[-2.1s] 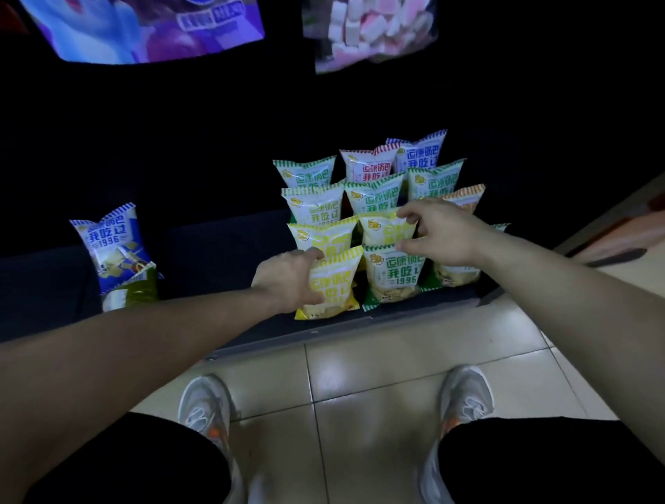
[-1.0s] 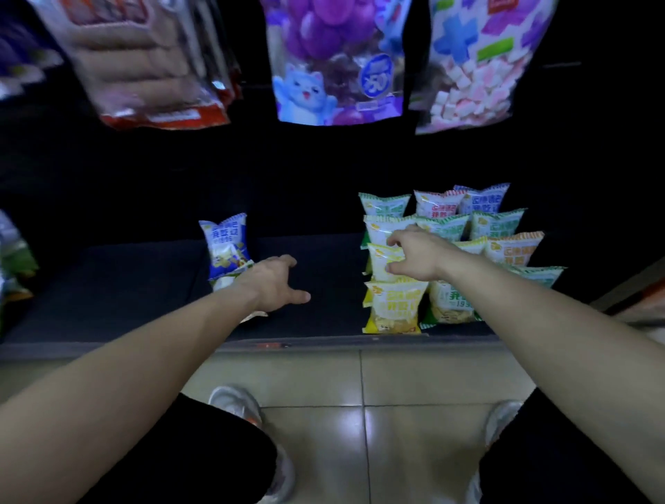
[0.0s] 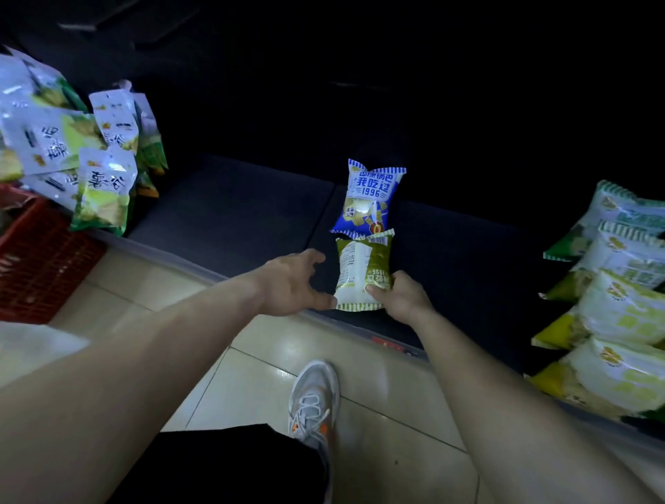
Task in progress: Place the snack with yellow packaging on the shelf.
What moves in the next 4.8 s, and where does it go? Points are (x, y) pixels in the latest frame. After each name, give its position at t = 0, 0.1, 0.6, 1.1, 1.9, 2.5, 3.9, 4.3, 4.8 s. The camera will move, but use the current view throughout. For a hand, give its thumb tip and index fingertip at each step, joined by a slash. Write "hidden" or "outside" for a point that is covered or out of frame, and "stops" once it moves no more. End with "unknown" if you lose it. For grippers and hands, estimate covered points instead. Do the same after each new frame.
olive-green and white snack bag: (363, 272) (369, 275) (383, 287) (392, 270) (411, 269) (538, 314) (542, 212) (548, 214) (541, 204)
left hand: (337, 300)/(324, 253) (343, 296)/(329, 250) (362, 306)/(349, 257) (373, 297)/(360, 251) (381, 291)/(365, 246) (530, 328)/(533, 250) (534, 212)/(535, 170) (535, 209)/(538, 171) (518, 212)/(510, 162)
right hand: (368, 286)/(386, 286) (380, 285)/(397, 283) (410, 317)/(411, 308) (430, 273)/(424, 272) (427, 284)/(437, 241) (569, 315)/(570, 252) (655, 280)/(664, 252) outside outside

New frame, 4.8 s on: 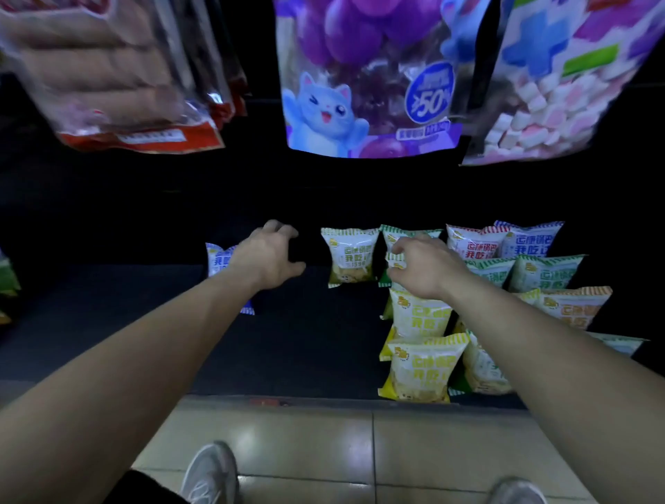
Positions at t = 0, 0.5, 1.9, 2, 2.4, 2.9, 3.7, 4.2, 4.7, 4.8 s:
blue and white snack bag: (220, 262) (220, 262) (241, 307) (254, 310) (340, 315) (346, 301) (358, 285) (357, 288) (357, 290) (367, 292)
left hand: (304, 265)/(294, 230) (171, 318)/(168, 286) (184, 318)/(169, 268) (213, 335)/(206, 269) (327, 336)/(312, 268) (340, 307)/(332, 264) (347, 284)/(350, 251) (347, 291)/(347, 253) (354, 297)/(344, 255) (376, 310)/(364, 266)
right hand: (388, 267)/(395, 245) (256, 320)/(268, 292) (256, 333)/(268, 299) (271, 340)/(280, 297) (356, 353)/(360, 292) (453, 292)/(458, 262) (420, 297)/(422, 272) (409, 299)/(414, 274) (428, 303)/(431, 272) (450, 315)/(451, 283)

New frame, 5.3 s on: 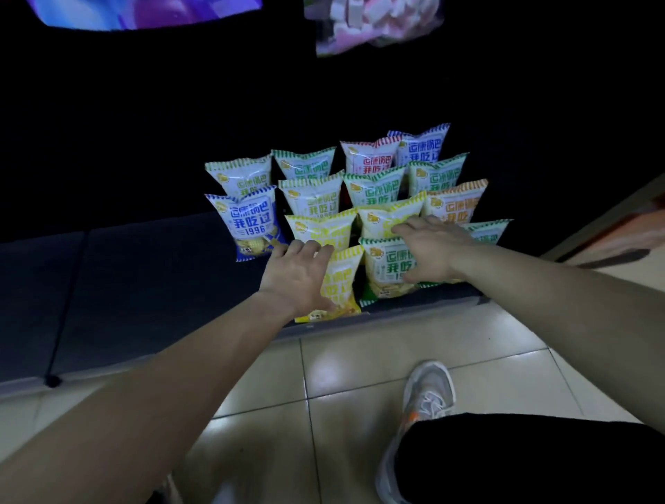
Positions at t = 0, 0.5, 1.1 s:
right hand: (400, 279)/(393, 228) (396, 268)/(383, 236) (414, 261)/(392, 237)

